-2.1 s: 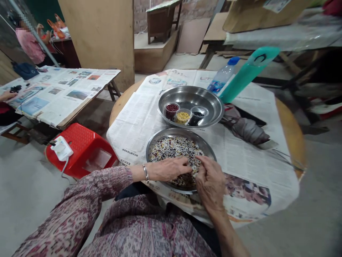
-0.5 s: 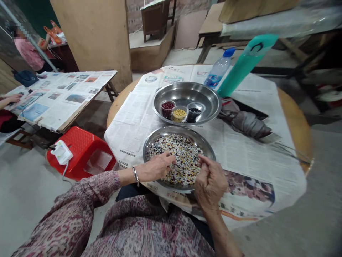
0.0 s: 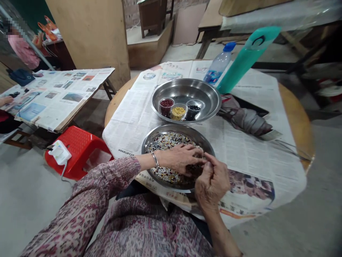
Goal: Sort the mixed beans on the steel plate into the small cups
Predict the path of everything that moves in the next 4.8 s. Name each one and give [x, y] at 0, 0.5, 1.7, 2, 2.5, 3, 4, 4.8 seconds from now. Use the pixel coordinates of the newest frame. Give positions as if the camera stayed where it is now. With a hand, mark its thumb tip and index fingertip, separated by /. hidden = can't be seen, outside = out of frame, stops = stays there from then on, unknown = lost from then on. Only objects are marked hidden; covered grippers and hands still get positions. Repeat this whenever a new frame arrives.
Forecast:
left hand: [191, 172]/[203, 162] [176, 151]/[177, 143] [178, 154]/[179, 144] [180, 152]/[184, 152] [166, 161]/[164, 164] [174, 152]/[177, 153] [179, 156]/[182, 157] [173, 154]/[172, 152]
right hand: [208, 163]/[204, 153] [205, 162]/[201, 153] [201, 161]/[200, 153] [201, 161]/[200, 154] [200, 161]/[198, 154] [199, 162]/[198, 155] [199, 162]/[198, 155] [203, 162]/[201, 154]

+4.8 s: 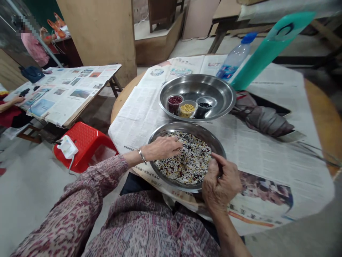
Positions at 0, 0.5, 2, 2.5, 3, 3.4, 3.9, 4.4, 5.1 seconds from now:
left hand: [180, 152]/[179, 151] [191, 159]/[195, 160] [160, 156]/[160, 159] [161, 157]/[163, 158] [161, 157]/[162, 158] [161, 156]/[162, 155] [163, 158]/[164, 156] [168, 163]/[162, 152] [166, 159]/[163, 155]
right hand: [213, 162]/[211, 154] [211, 160]/[209, 154] [162, 161]/[159, 154] [192, 162]/[191, 157] [180, 153]/[171, 150] [164, 149]/[162, 140] [181, 161]/[179, 157] [165, 156]/[165, 160] [190, 149]/[184, 148]

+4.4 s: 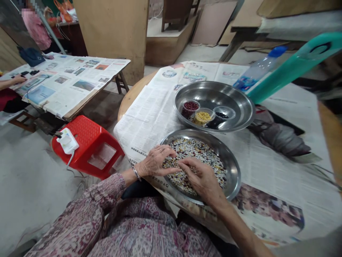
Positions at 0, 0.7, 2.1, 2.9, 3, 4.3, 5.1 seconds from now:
left hand: [180, 171]/[174, 159] [179, 167]/[175, 162] [179, 169]/[177, 162] [194, 170]/[198, 172] [192, 179]/[196, 182] [207, 157]/[206, 155] [179, 156]/[179, 156]
right hand: [180, 164]/[178, 168] [203, 159]/[196, 157] [209, 176]/[206, 168] [218, 173]/[213, 165] [220, 174]/[214, 165] [229, 176]/[222, 162] [198, 174]/[198, 166]

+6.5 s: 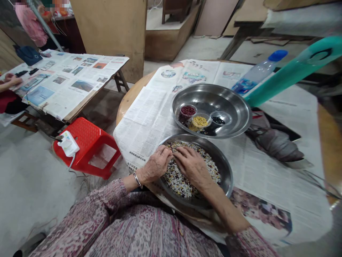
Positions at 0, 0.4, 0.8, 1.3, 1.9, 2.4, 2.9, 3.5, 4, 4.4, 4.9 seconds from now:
left hand: [173, 156]/[173, 158] [177, 186]/[181, 178] [184, 157]/[187, 156] [192, 170]/[193, 170] [179, 159]/[181, 159] [177, 169]/[172, 169] [177, 169]/[174, 167] [173, 173]/[170, 173] [169, 170]/[173, 164] stops
right hand: [176, 158]/[172, 154] [189, 181]/[187, 174] [204, 166]/[197, 157] [205, 177]/[198, 170] [209, 176]/[203, 170] [193, 170]/[190, 165] [181, 173]/[176, 174] [189, 169]/[184, 164] [171, 171]/[163, 167] [186, 153]/[183, 149] [181, 188]/[170, 185]

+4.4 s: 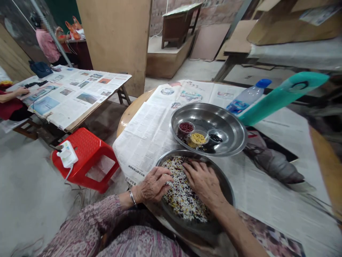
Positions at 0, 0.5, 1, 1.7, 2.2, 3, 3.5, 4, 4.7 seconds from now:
mixed beans: [185, 188] [192, 185] [187, 187] [192, 187] [188, 185] [188, 188] [186, 185] [188, 187] [187, 184]
left hand: [169, 186]/[174, 182] [171, 188]/[173, 184] [171, 188]/[174, 183] [171, 188]/[174, 178] [172, 187]/[174, 181] [172, 188]/[173, 181] [172, 188]/[173, 182] [172, 189]/[174, 176] [176, 204]/[174, 193]
right hand: [186, 170]/[183, 165] [182, 209]/[170, 204] [201, 200]/[201, 188] [167, 175]/[163, 170] [188, 198]/[182, 195] [180, 173]/[178, 170] [189, 196]/[190, 185] [174, 178]/[170, 171] [198, 191]/[190, 180]

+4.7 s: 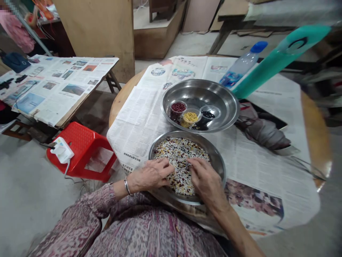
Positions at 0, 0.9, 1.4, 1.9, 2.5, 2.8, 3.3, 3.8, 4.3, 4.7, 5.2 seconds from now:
left hand: [171, 183]/[169, 173] [187, 158]/[190, 156] [170, 182]/[174, 185] [186, 173]/[190, 173] [168, 172]/[171, 166] [173, 167]/[176, 167] [173, 185]/[173, 190] [177, 161]/[182, 161] [188, 166]/[191, 166] [187, 193]/[191, 196] [185, 165]/[189, 151]
right hand: [191, 168]/[183, 159] [205, 171]/[197, 161] [206, 171]/[200, 162] [206, 171]/[200, 163] [203, 170]/[200, 163] [203, 170]/[199, 163] [202, 170]/[198, 163] [203, 171]/[198, 163] [205, 171]/[201, 164] stops

